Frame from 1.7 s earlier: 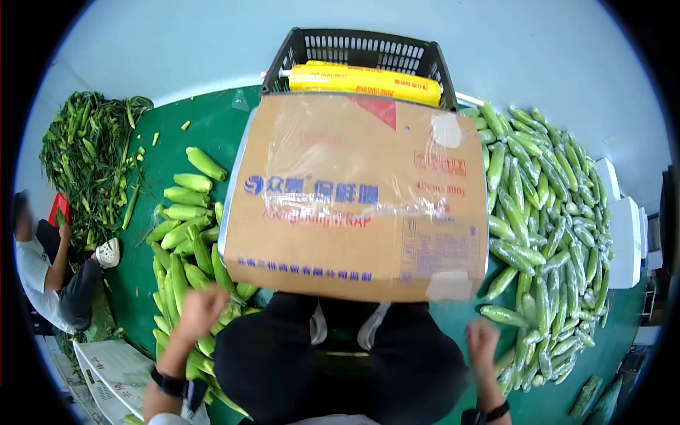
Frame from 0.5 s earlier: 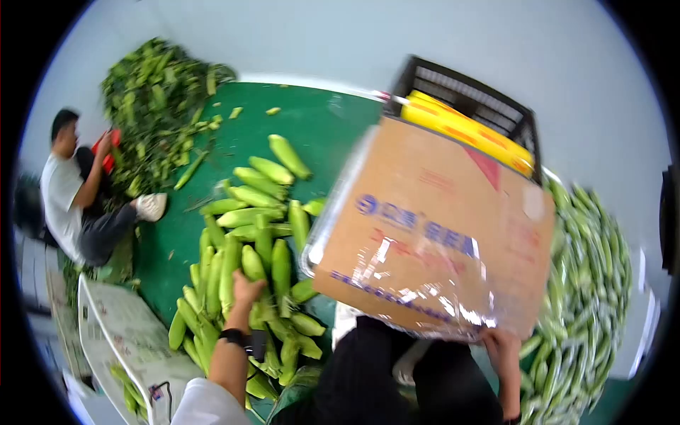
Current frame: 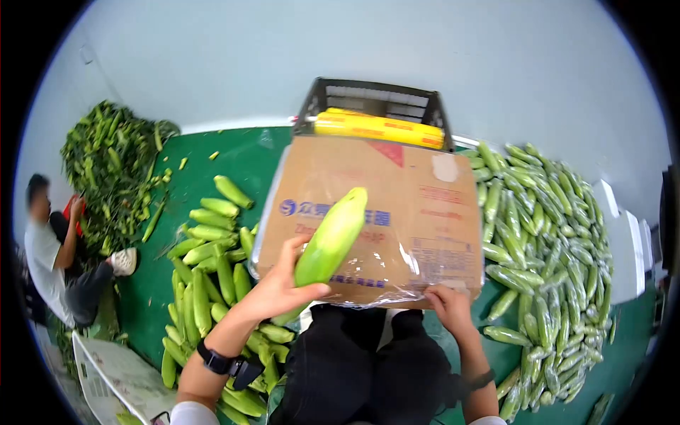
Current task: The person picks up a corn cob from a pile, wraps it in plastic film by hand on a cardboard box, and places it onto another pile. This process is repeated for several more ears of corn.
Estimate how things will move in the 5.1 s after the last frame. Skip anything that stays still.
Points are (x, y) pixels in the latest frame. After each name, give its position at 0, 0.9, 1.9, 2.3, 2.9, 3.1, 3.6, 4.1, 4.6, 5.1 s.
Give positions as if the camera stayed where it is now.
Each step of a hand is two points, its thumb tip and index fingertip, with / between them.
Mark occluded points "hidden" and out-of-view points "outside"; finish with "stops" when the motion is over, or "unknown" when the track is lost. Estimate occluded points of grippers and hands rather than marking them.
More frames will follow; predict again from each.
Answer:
green corn cob: (329, 242) (360, 238) (375, 208) (352, 291) (382, 235) (397, 228) (490, 230) hidden hidden hidden
left hand: (325, 282)/(311, 232) (309, 252)/(308, 250) (366, 207)/(361, 176) (360, 199)/(369, 169) (347, 164)/(353, 167) (329, 197)/(342, 197) (459, 269)/(451, 245) (330, 208)/(330, 183) (277, 223)/(280, 217) (217, 260)/(205, 278)
right hand: (429, 296)/(430, 294) (391, 237)/(398, 225) (383, 222)/(387, 194) (378, 305)/(382, 276) (394, 225)/(362, 243) (430, 227)/(435, 208) (451, 254)/(453, 224) (527, 235)/(524, 231) (481, 227)/(480, 226) (440, 298)/(443, 299)

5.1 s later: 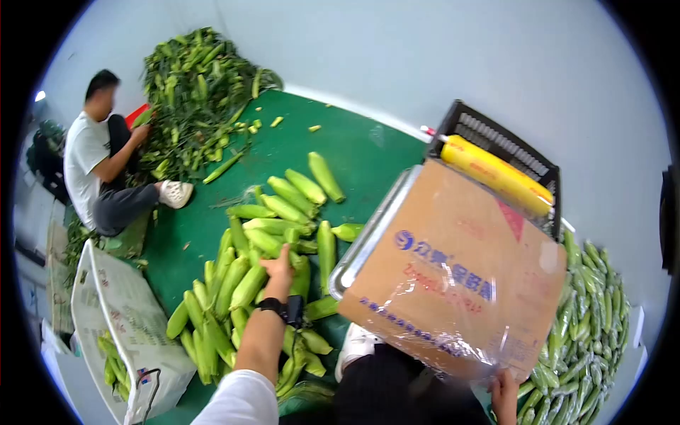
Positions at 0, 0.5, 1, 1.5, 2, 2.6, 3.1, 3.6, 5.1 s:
green corn cob: (290, 249) (462, 306) (474, 319) (480, 314) (479, 268) (503, 352) (489, 314) hidden hidden
left hand: (285, 244)/(262, 255) (426, 332)/(440, 294) (445, 337)/(456, 304) (468, 309)/(466, 294) (475, 246)/(493, 221) (516, 296)/(535, 267) (454, 243)/(455, 243) unknown
right hand: (493, 379)/(493, 381) (491, 379)/(493, 376) (490, 326)/(503, 314) (498, 307)/(505, 309) (485, 288)/(499, 263) (511, 337)/(480, 333) (506, 346)/(533, 312) unknown

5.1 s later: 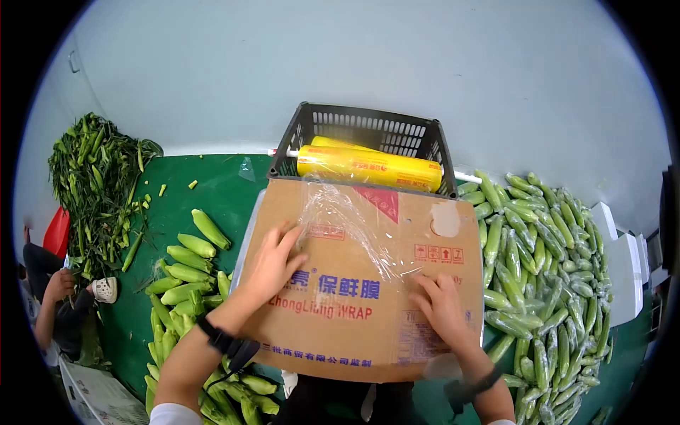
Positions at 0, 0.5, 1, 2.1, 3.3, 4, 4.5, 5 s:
green corn cob: hidden hidden (249, 354) (341, 314) (344, 405) (366, 315) (430, 355) (546, 343)
left hand: (302, 259)/(301, 235) (238, 358)/(237, 357) (242, 324)/(232, 329) (301, 361)/(286, 329) (351, 260)/(358, 222) (299, 267)/(313, 269) (367, 353)/(378, 348) (328, 340)/(332, 310)
right hand: (422, 297)/(423, 283) (473, 343)/(474, 345) (435, 361)/(436, 362) (379, 316)/(391, 302) (376, 412)/(388, 385) (389, 341)/(397, 310) (506, 351)/(482, 314) (545, 336)/(544, 336)

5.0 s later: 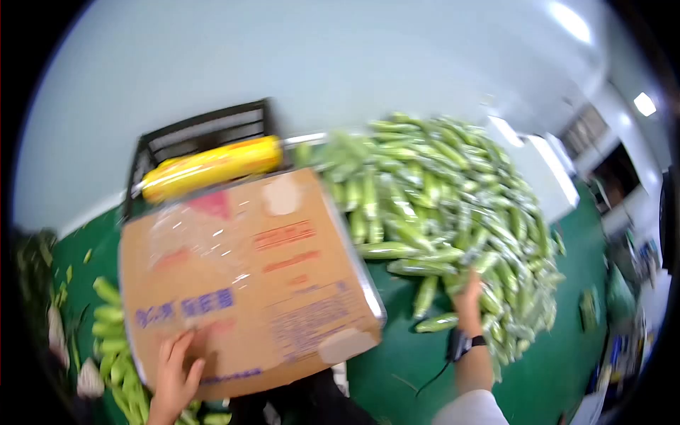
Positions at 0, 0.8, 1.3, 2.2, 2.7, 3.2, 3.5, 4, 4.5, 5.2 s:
green corn cob: hidden hidden hidden (124, 379) (223, 345) (213, 332) (231, 353) (212, 337) (196, 349) (274, 321)
left hand: (205, 362)/(193, 333) (152, 311)/(139, 296) (124, 389)/(124, 389) (146, 409)/(123, 379) (222, 366)/(200, 323) (191, 322)/(188, 317) (227, 356)/(189, 309) (199, 271)/(198, 241) (155, 306)/(143, 263) (209, 350)/(232, 346)
right hand: (467, 267)/(467, 266) (292, 261)/(291, 263) (339, 315)/(340, 315) (331, 352)/(333, 348) (256, 341)/(252, 314) (234, 314)/(243, 307) (236, 342)/(245, 325) (241, 353)/(226, 320) (230, 331)/(195, 372) outside/(216, 412)

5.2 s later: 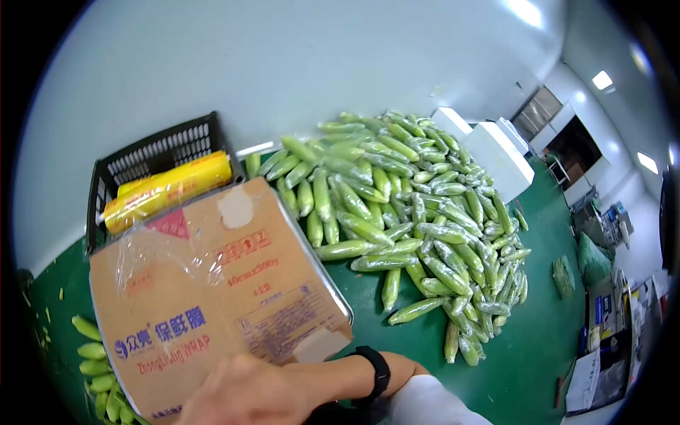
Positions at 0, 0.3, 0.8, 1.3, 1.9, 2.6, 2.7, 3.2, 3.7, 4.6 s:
green corn cob: (242, 332) (276, 310) hidden hidden hidden hidden hidden hidden hidden hidden
green corn cob: hidden hidden hidden hidden (159, 418) (224, 360) (214, 360) (179, 356) (169, 328) (169, 367)
left hand: (190, 371)/(210, 364) (223, 385)/(218, 334) (152, 365)/(132, 338) (82, 311)/(81, 310) outside (217, 390)/(212, 359) (216, 388)/(202, 354) (144, 339)/(140, 336) (157, 304)/(131, 272) (138, 327)/(120, 286)
right hand: outside (302, 360)/(249, 280) (413, 222)/(418, 217) (246, 253)/(246, 251) (311, 342)/(310, 341) (296, 357)/(293, 351) (256, 352)/(251, 337) (203, 329)/(212, 321) (194, 354)/(175, 326) (192, 346)/(172, 403)

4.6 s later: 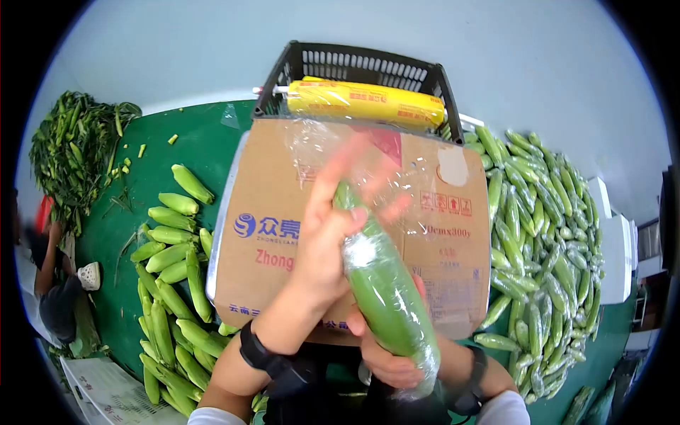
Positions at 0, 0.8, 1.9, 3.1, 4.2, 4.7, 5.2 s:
green corn cob: hidden hidden hidden (166, 301) (356, 264) (345, 230) (354, 372)
left hand: (366, 228)/(373, 172) (378, 342)/(376, 309) (297, 169)/(296, 165) (176, 316)/(164, 298) (336, 238)/(332, 233) (339, 196)/(338, 147) (342, 186)/(342, 157)
right hand: (418, 279)/(341, 332) (471, 394)/(485, 377) (436, 217)/(438, 209) (446, 322)/(448, 320) (391, 258)/(403, 251) (363, 266)/(367, 226) (389, 383)/(391, 346)

